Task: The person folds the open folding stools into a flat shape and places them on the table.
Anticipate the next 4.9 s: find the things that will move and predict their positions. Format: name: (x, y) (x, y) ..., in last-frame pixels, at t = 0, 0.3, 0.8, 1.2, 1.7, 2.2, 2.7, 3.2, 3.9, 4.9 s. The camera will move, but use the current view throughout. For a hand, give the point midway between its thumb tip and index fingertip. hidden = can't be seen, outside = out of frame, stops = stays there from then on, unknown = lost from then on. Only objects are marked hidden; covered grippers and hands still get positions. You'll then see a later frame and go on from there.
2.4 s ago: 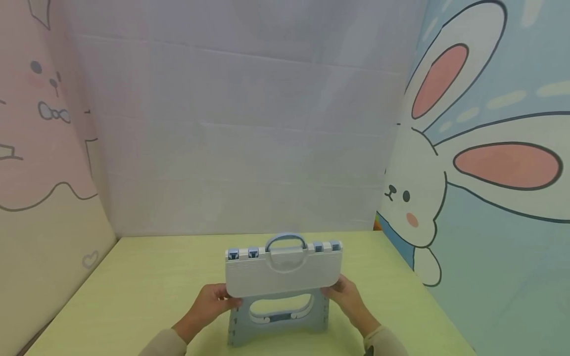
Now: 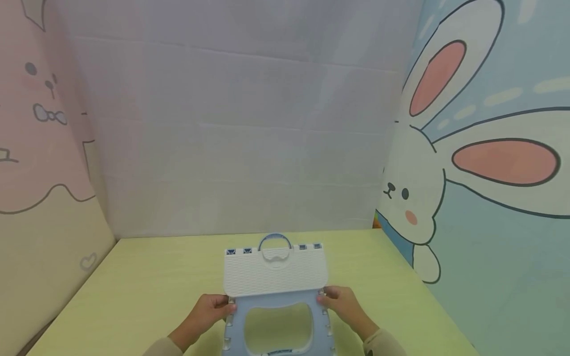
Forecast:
blue and white folding stool: (277, 298) (277, 297) (276, 299) (276, 299) (276, 301) (276, 303) (275, 304) (275, 306) stops
left hand: (236, 305) (236, 305) (236, 306) (235, 307) (236, 309) (236, 312) (236, 314) (236, 315) stops
right hand: (316, 295) (316, 295) (315, 296) (314, 297) (314, 302) (313, 305) (313, 307) (313, 309) stops

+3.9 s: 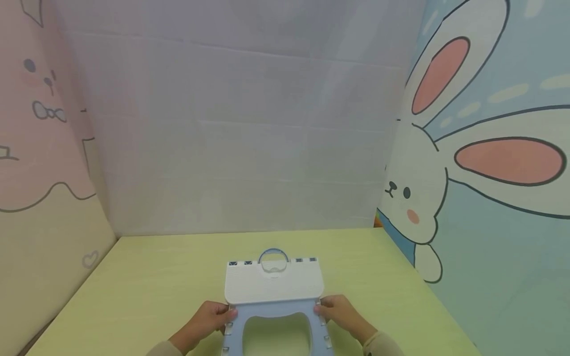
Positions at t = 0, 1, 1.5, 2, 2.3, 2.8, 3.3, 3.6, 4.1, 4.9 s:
blue and white folding stool: (275, 307) (277, 310) (277, 312) (276, 314) (275, 314) (274, 317) (275, 319) (274, 320) stops
left hand: (236, 315) (238, 319) (238, 320) (237, 325) (236, 325) (235, 328) (235, 331) (233, 334) stops
right hand: (312, 310) (315, 312) (314, 315) (314, 318) (314, 318) (313, 322) (314, 325) (314, 327) stops

